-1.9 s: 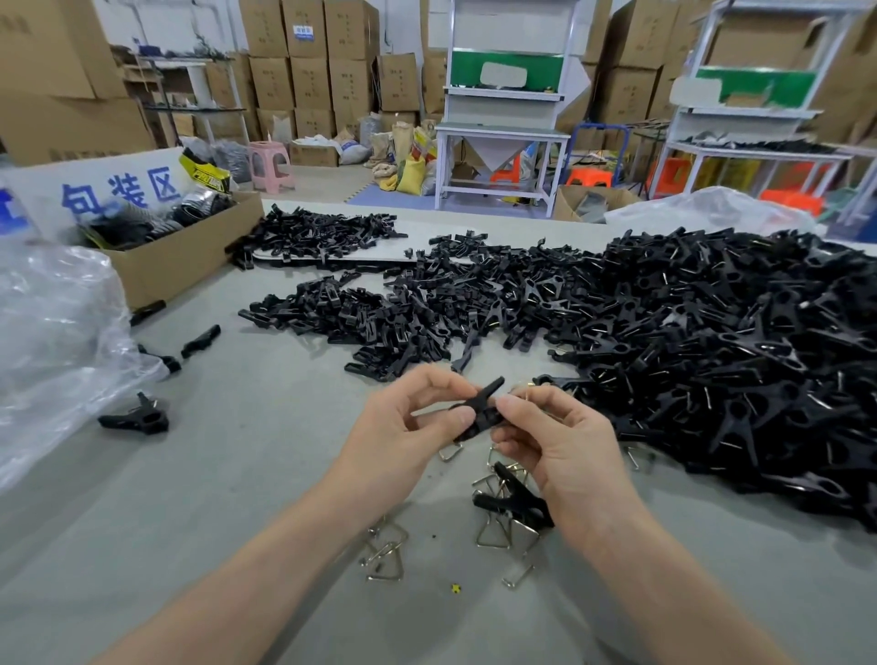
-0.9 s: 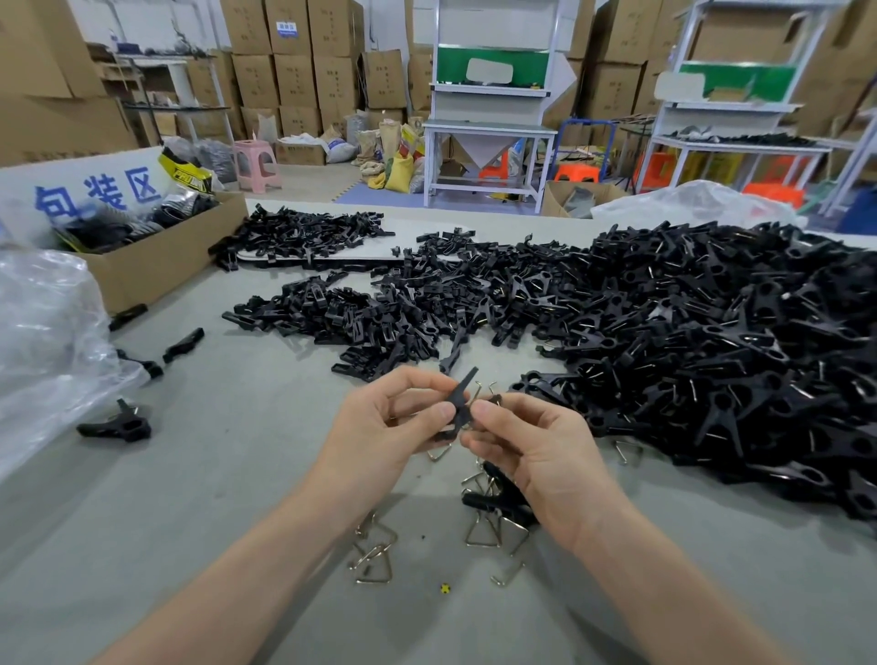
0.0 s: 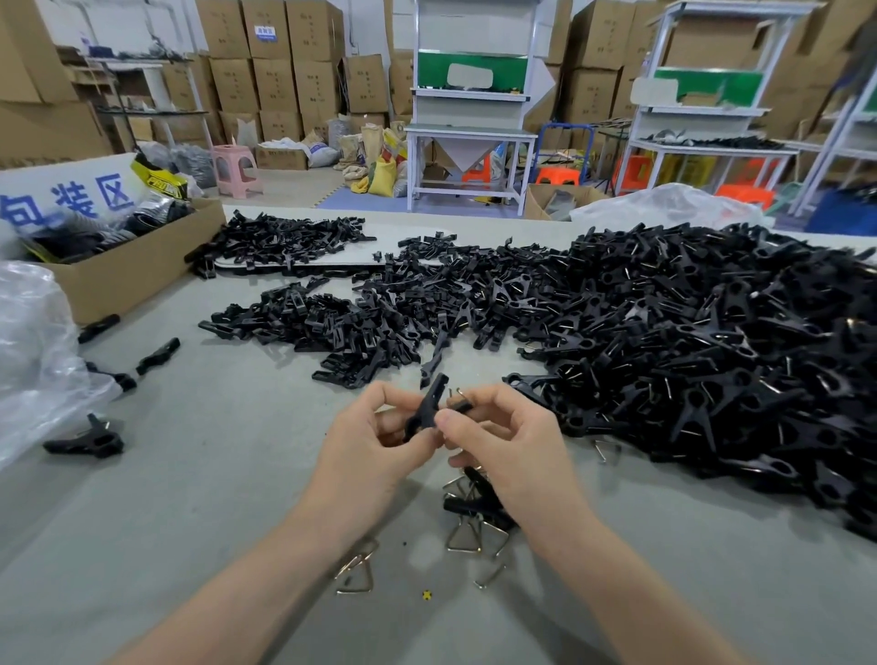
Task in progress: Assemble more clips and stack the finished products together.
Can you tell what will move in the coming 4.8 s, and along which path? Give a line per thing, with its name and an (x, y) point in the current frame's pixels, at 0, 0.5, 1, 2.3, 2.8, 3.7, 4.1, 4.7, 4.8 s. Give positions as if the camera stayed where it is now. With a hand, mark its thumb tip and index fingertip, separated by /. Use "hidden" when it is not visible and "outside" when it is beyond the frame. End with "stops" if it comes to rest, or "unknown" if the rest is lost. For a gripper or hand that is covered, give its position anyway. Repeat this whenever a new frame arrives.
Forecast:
black plastic clip: (429, 409) (425, 398) (435, 413) (453, 421) (451, 418) (538, 376) (571, 370) (529, 380) (529, 377)
bent metal wire spring: (456, 399) (469, 412) (460, 409) (413, 428) (416, 426) (427, 338) (433, 291) hidden hidden
left hand: (450, 428)/(434, 413) (428, 422)/(423, 395) (440, 438)/(442, 412) (458, 442)/(455, 414) (464, 447)/(456, 402) unknown
right hand: (438, 418)/(444, 412) (480, 402)/(461, 401) (465, 401)/(471, 408) (449, 412)/(423, 425) (451, 410)/(419, 414) (534, 350)/(525, 368) (575, 343)/(562, 360) (527, 369)/(519, 388) (524, 369)/(515, 389)

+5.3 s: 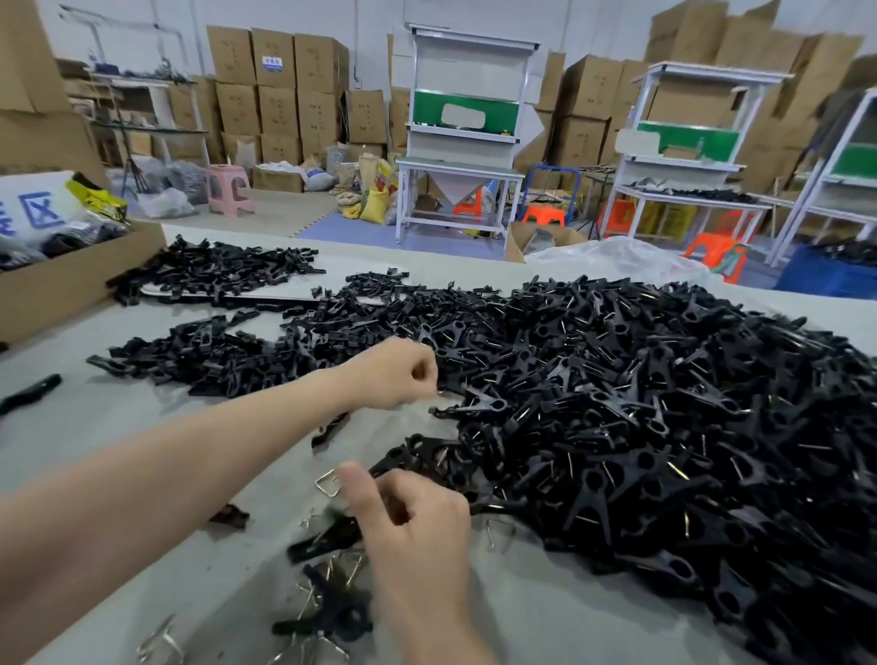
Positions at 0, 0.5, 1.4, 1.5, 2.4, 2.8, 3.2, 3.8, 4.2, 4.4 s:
black plastic clip: (326, 539) (292, 563) stops
black plastic clip: hidden hidden hidden hidden hidden (398, 450) (395, 447) (369, 471) (373, 477) (388, 466)
left hand: (431, 382)/(425, 387) (422, 449)/(426, 457) (374, 380)/(392, 364) (367, 384)/(389, 361) (297, 454)/(346, 431) (352, 473)/(396, 452) (377, 473)/(374, 434) (375, 485)/(386, 453) (379, 493)/(390, 446) (380, 491)/(385, 444)
right hand: (337, 469)/(354, 522) (420, 439)/(419, 424) (447, 484)/(416, 478) (434, 462)/(415, 478) (519, 418)/(537, 402) (417, 431)/(395, 460) (418, 444)/(407, 462) (386, 462)/(383, 470) (388, 454)/(379, 472) (408, 441)/(400, 458)

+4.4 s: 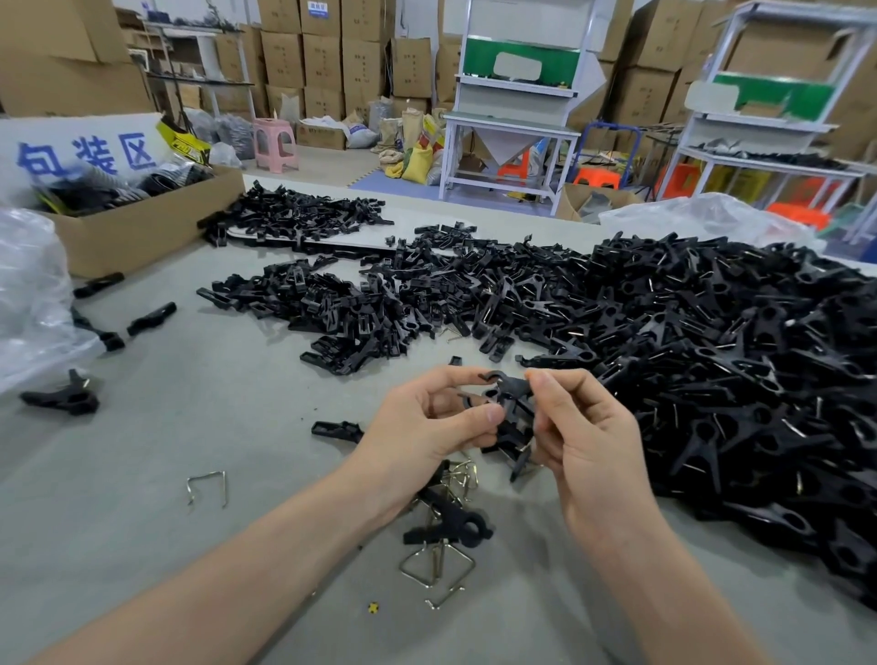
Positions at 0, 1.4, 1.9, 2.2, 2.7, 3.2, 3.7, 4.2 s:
black plastic clip: (508, 395) (432, 365) (479, 381) (509, 391) (559, 407) (586, 425) (592, 434) (592, 442)
bent metal wire spring: hidden (554, 377) (286, 402) (294, 369) (602, 433) (614, 429) (619, 438) (613, 446)
left hand: (503, 417)/(500, 377) (442, 361)/(431, 358) unknown
right hand: (529, 373)/(527, 387) (551, 372)/(524, 353) (316, 390)/(308, 392) (318, 362)/(294, 352) (595, 430)/(615, 430) (609, 430)/(624, 418) (615, 446)/(642, 429) (608, 454)/(638, 436)

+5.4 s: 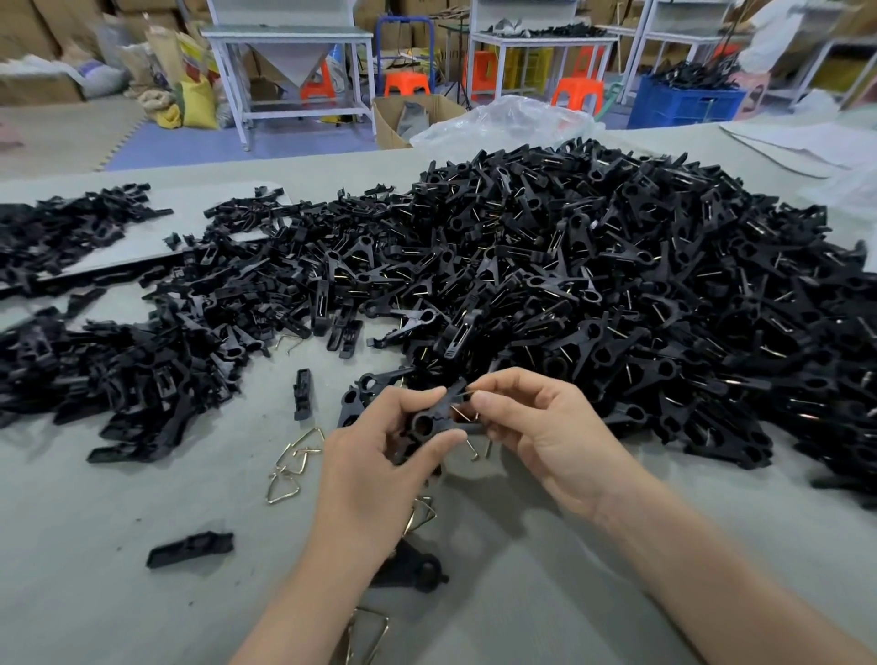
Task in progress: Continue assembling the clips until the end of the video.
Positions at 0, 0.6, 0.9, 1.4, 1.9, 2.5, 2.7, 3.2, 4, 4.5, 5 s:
black plastic clip: (438, 417) (443, 420) (445, 421) (451, 424) (456, 414) (462, 422) (466, 414) (474, 383) (356, 445) hidden hidden
black plastic clip: (408, 568) (408, 568) (408, 568) (408, 568) (408, 568) (408, 568) (408, 568) (408, 568) (421, 548) (399, 571) (371, 600)
black plastic clip half: (190, 548) (190, 548) (190, 548) (190, 548) (190, 548) (190, 548) (190, 548) (190, 548) (190, 548) (186, 536) (198, 495)
black plastic clip half: hidden hidden hidden hidden hidden hidden hidden hidden hidden (193, 420) (269, 443)
bent metal wire spring: (465, 406) (472, 408) (469, 410) (471, 418) (470, 411) (472, 396) (472, 391) (474, 379) hidden hidden hidden
left hand: (470, 439)/(453, 393) (473, 441)/(438, 415) (473, 443)/(439, 418) (484, 443)/(443, 420) (464, 433)/(454, 398) (454, 431)/(462, 375) (483, 446)/(462, 361) (477, 430)/(467, 361) (205, 479)/(180, 417) (226, 530)/(219, 495) (244, 479)/(229, 465)
right hand: (473, 406)/(467, 395) (473, 397)/(471, 405) (471, 403)/(469, 411) (465, 408)/(470, 422) (473, 408)/(487, 416) (454, 419)/(426, 399) (460, 405)/(436, 392) (454, 407)/(459, 346) (360, 450)/(329, 420) (197, 423)/(183, 410) (276, 450)/(256, 446)

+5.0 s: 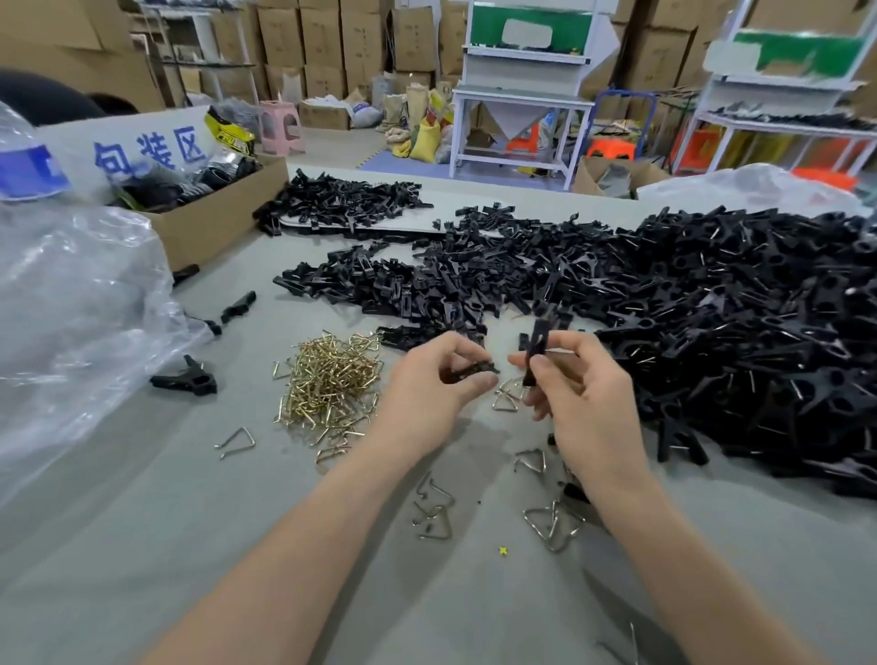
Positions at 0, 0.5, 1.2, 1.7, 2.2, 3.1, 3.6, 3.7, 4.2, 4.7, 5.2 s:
black plastic clip half: (473, 370) (512, 357) (515, 358) (515, 355) (517, 356) (511, 367) (491, 376) (486, 369) (477, 373) (506, 349) (507, 347)
black plastic clip half: (536, 351) (537, 362) (539, 360) (525, 366) (524, 369) (522, 367) (584, 342) (586, 343) (577, 359) (533, 352) (529, 350)
left hand: (498, 375)/(493, 361) (502, 370)/(518, 349) (515, 368)/(509, 368) (517, 365)/(510, 375) (522, 367)/(510, 373) (518, 384)/(502, 374) (502, 386)/(519, 369) (483, 385)/(498, 350) (476, 378)/(480, 366) (518, 372)/(512, 352) (522, 367)/(515, 358)
right hand: (533, 360)/(531, 347) (537, 367)/(524, 353) (524, 376)/(562, 332) (522, 370)/(523, 344) (527, 368)/(521, 342) (528, 370)/(521, 345) (593, 351)/(590, 336) (596, 354)/(599, 346) (585, 360)/(571, 342) (531, 368)/(543, 332) (529, 367)/(528, 351)

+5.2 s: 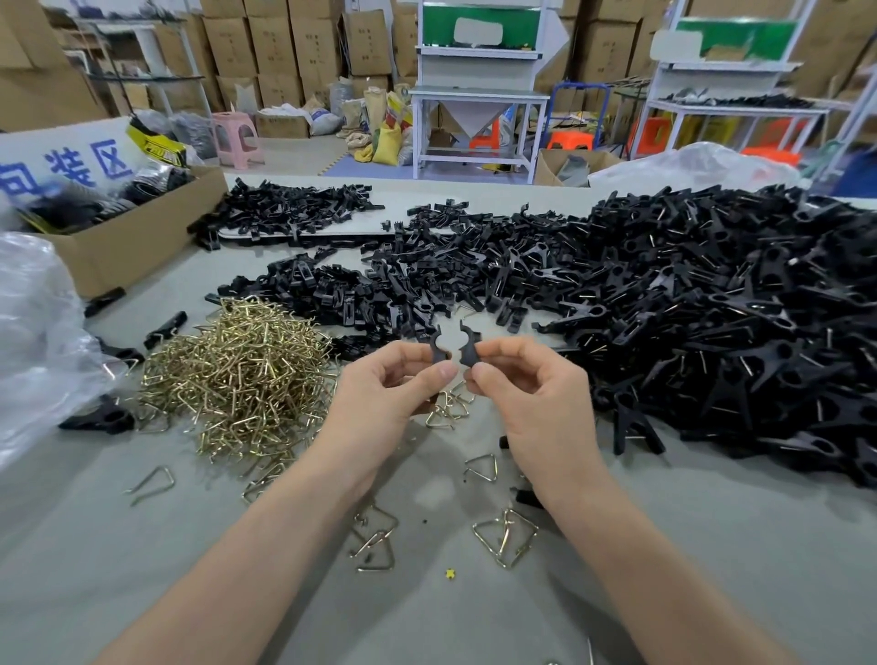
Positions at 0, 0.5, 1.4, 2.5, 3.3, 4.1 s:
black plastic clip half: (438, 350) (443, 353) (404, 328) (366, 302) (547, 424) (562, 445)
black plastic clip half: (469, 350) (464, 354) (418, 342) (373, 307) (548, 405) (562, 425)
bent metal wire spring: hidden hidden hidden (352, 450) (605, 421) (583, 431)
left hand: (459, 369)/(456, 359) (464, 374)/(459, 368) (411, 345)/(403, 333) (382, 309)/(359, 301) (556, 440)/(542, 410) (574, 467)/(568, 433)
right hand: (471, 367)/(467, 351) (469, 370)/(465, 357) (489, 357)/(483, 361) (373, 439)/(367, 441) (621, 396)/(617, 403) (598, 416)/(602, 416)

